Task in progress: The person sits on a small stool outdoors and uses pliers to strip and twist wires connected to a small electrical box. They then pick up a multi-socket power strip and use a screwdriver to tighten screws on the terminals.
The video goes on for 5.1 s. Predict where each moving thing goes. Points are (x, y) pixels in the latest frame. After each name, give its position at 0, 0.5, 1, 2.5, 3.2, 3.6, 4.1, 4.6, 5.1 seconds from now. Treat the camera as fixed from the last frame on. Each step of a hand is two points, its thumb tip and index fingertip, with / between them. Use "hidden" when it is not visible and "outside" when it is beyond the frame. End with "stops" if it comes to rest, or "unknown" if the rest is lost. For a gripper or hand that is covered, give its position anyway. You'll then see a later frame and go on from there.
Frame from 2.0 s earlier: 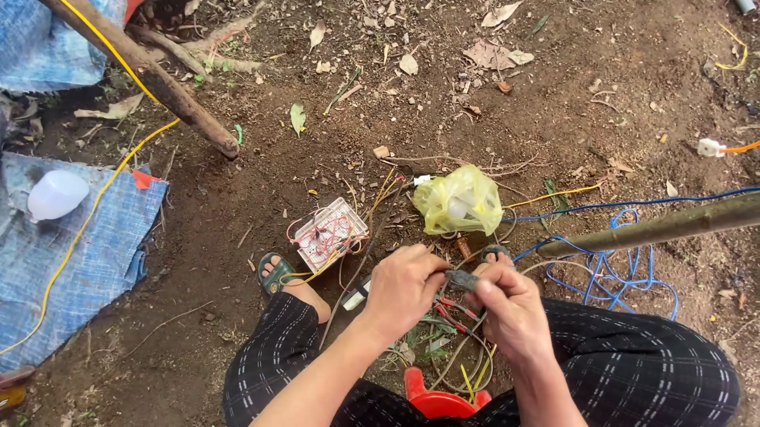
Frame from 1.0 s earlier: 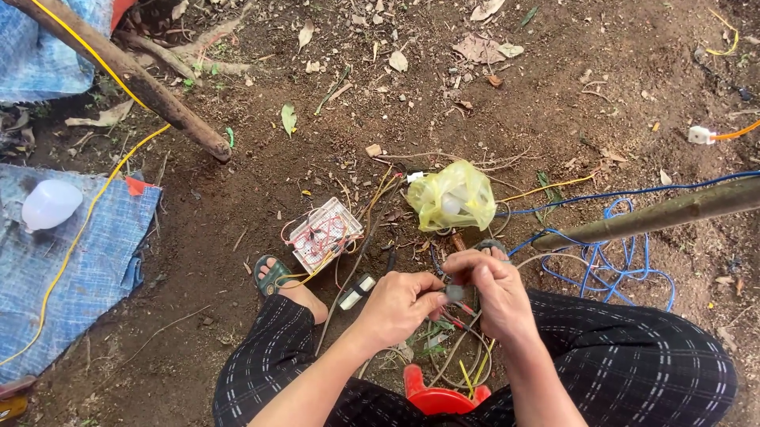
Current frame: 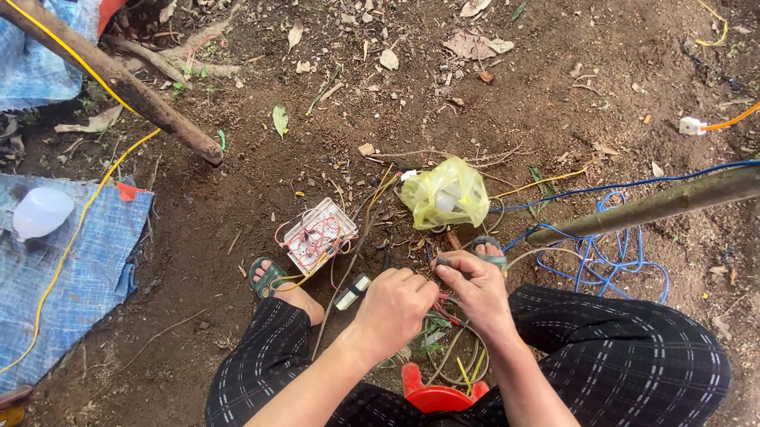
piece of black tape: (442, 264) (451, 265) (456, 274) (477, 270) (465, 282) (462, 297) (471, 280) (474, 273) (482, 266)
left hand: (424, 299)/(425, 298) (437, 282)/(445, 306) (443, 295)/(444, 284) (463, 319)/(469, 298) (458, 311)/(455, 315) (461, 333)/(449, 336) (445, 317)/(449, 332) (456, 307)/(454, 294) (452, 294)/(457, 314)
right hand: (439, 270)/(435, 267) (447, 273)/(448, 268) (455, 263)/(451, 262) (476, 262)/(476, 257) (468, 269)/(463, 270) (470, 264)/(463, 267) (488, 255)/(484, 251) (484, 256)/(478, 256) (500, 247)/(493, 248)

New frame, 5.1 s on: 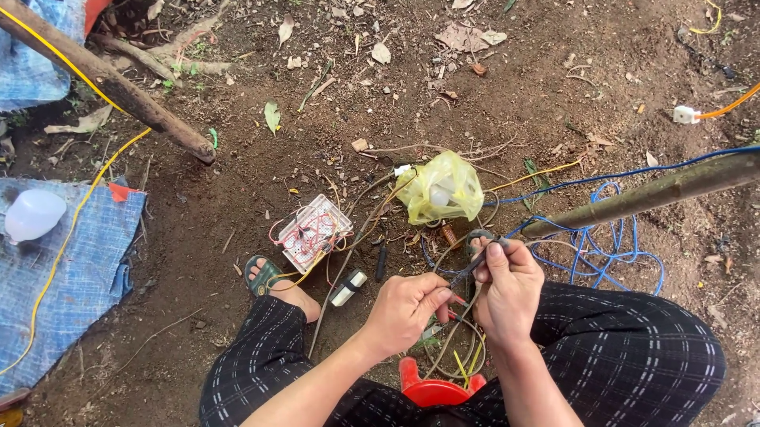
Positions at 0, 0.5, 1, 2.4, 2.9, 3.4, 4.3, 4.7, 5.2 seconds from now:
red-handled pliers: (452, 306) (452, 306) (452, 306) (452, 306) (452, 306) (452, 306) (422, 282) (424, 273) (402, 288)
piece of black tape: (477, 261) (470, 260) (448, 260) (420, 266) (419, 253) (425, 268) (397, 254) (388, 244) (385, 242)
long looped grey cable: (455, 327) (454, 327) (452, 329) (447, 335) (445, 338) (443, 336) (425, 240) (436, 238) (440, 251)
left hand: (447, 290)/(452, 309) (436, 278)/(435, 250) (436, 283)/(440, 282) (415, 275)/(415, 273) (418, 285)/(406, 243) (410, 277)/(403, 247) (393, 263)/(394, 257) (378, 261)/(381, 250) (369, 255)/(374, 245)
right hand: (495, 241)/(487, 242) (476, 249)/(471, 249) (458, 257)/(461, 257) (422, 277)/(423, 273) (423, 270)/(421, 274) (433, 268)/(429, 275) (435, 308)/(444, 299) (430, 301)/(426, 296) (408, 332)/(392, 282)

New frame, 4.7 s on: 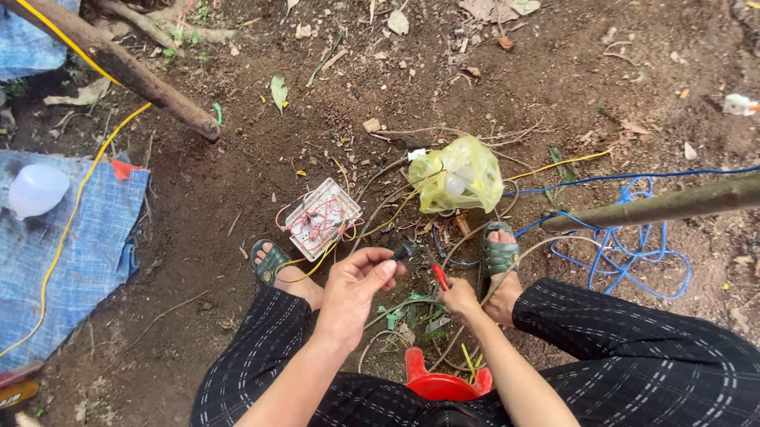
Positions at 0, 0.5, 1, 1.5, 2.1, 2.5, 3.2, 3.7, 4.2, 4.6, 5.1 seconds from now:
red-handled pliers: (439, 275) (418, 301) (416, 305) (419, 305) (420, 306) (418, 305) (456, 274) (439, 317) (414, 307) hidden hidden
piece of black tape: (404, 250) (400, 248) (401, 254) (405, 264) (402, 257) (399, 256) (406, 265) (412, 273) (395, 260) (414, 283) (429, 317)
long looped grey cable: (457, 246) (461, 261) (466, 264) (466, 263) (468, 263) (467, 263) (474, 255) (460, 268) (464, 267) (469, 260) (472, 263)
left hand: (392, 268)/(395, 256) (383, 262)/(388, 251) (381, 267)/(384, 258) (394, 284)/(398, 278) (396, 292)/(398, 277) (389, 286)/(393, 278) (394, 342)/(407, 312) (415, 290)/(424, 261) (389, 247)/(394, 241) (406, 292)/(415, 296) (418, 333)/(431, 334)
right hand: (442, 299)/(438, 293) (421, 341)/(406, 288) (409, 341)/(401, 290) (409, 338)/(404, 288) (416, 333)/(404, 324) (414, 344)/(405, 343) (443, 317)/(432, 311) (458, 376)/(456, 368) (439, 333)/(415, 322) (423, 291)/(420, 272) (447, 310)/(436, 302)

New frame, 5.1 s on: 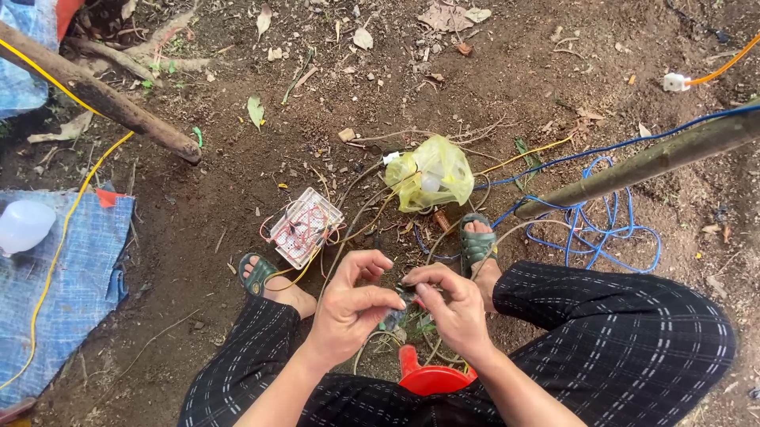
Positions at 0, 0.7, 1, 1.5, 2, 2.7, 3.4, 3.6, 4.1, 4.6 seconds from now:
piece of black tape: (403, 297) (449, 259) (424, 274) (425, 287) (419, 283) (416, 276) (450, 245) (449, 250) (427, 266) (398, 287)
long looped grey cable: (438, 243) (436, 248) (443, 236) (436, 242) (436, 242) (434, 245) (445, 227) (454, 222) (460, 230) (460, 248)
grey cable with red wire ends: (351, 225) (351, 225) (351, 225) (351, 225) (351, 225) (351, 225) (351, 225) (408, 150) (435, 163) (420, 254)
short yellow wire lead: (293, 281) (293, 281) (293, 281) (293, 281) (293, 281) (293, 281) (293, 281) (293, 281) (316, 267) (327, 275)
left hand: (392, 311)/(403, 308) (405, 312)/(418, 264) (404, 271)/(410, 257) (427, 298)/(425, 273) (415, 293)/(421, 292) (416, 297)/(412, 305) (404, 211)/(409, 198) (419, 196)/(421, 181) (393, 223)/(395, 222) (383, 286)/(382, 281)
right hand: (421, 291)/(410, 283) (455, 253)/(450, 248) (426, 268)/(423, 266) (432, 271)/(426, 273) (418, 278)/(415, 276) (416, 280)/(411, 279) (449, 255)/(443, 252) (448, 259)/(442, 259) (427, 263)/(421, 259) (395, 288)/(393, 284)

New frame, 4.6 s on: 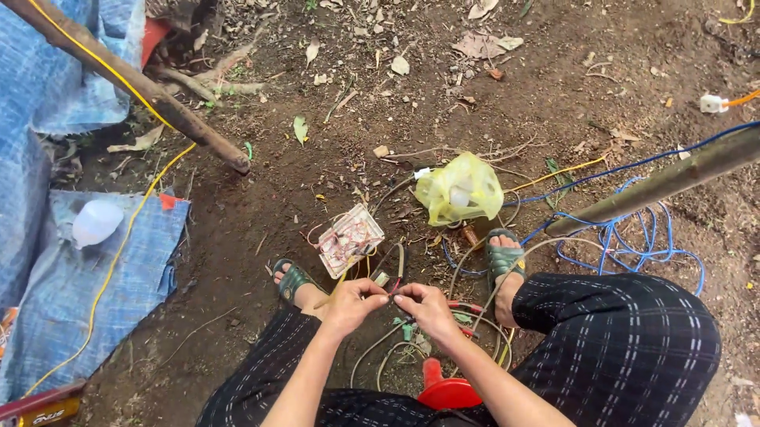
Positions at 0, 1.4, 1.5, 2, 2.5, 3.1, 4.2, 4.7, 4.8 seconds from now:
long looped grey cable: (460, 266) (447, 258) (447, 256) (444, 257) stops
left hand: (385, 301)/(385, 296) (381, 303)/(380, 300) (384, 307)/(383, 304) (385, 306)/(384, 302) (393, 311)/(393, 308) (396, 315)/(395, 310) (384, 297)/(384, 293) (386, 304)/(383, 280) (389, 303)/(389, 288)
right hand: (396, 302)/(395, 298) (409, 293)/(398, 284) (406, 291)/(394, 285) (396, 301)/(391, 293) (397, 303)/(397, 303) (403, 304)/(396, 294) (410, 307)/(411, 305) stops

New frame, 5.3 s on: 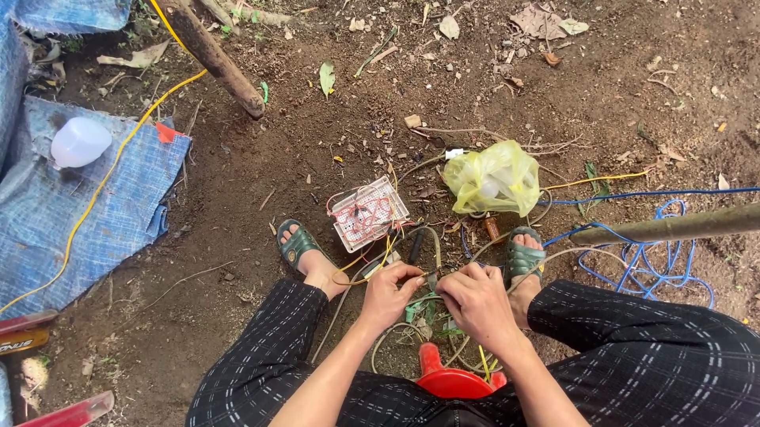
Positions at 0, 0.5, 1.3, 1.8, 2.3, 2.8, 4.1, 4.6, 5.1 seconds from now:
piece of black tape: hidden hidden (439, 283) (436, 278) (431, 282) hidden (428, 303) (438, 300) (435, 284)
left hand: (423, 280)/(424, 277) (424, 282)/(430, 279) (430, 294)/(431, 293) (431, 296)/(428, 297) (432, 293)/(426, 294) (428, 285)/(430, 286) (417, 281)/(422, 286) (422, 291)/(428, 291) (426, 297)/(426, 293)
right hand: (445, 292)/(443, 293) (447, 293)/(441, 290) (441, 283)/(434, 273) (444, 273)/(457, 247) (436, 284)/(440, 289) (436, 287)/(439, 291) (435, 296)/(430, 282) (433, 288)/(432, 293) (434, 286)/(440, 285)

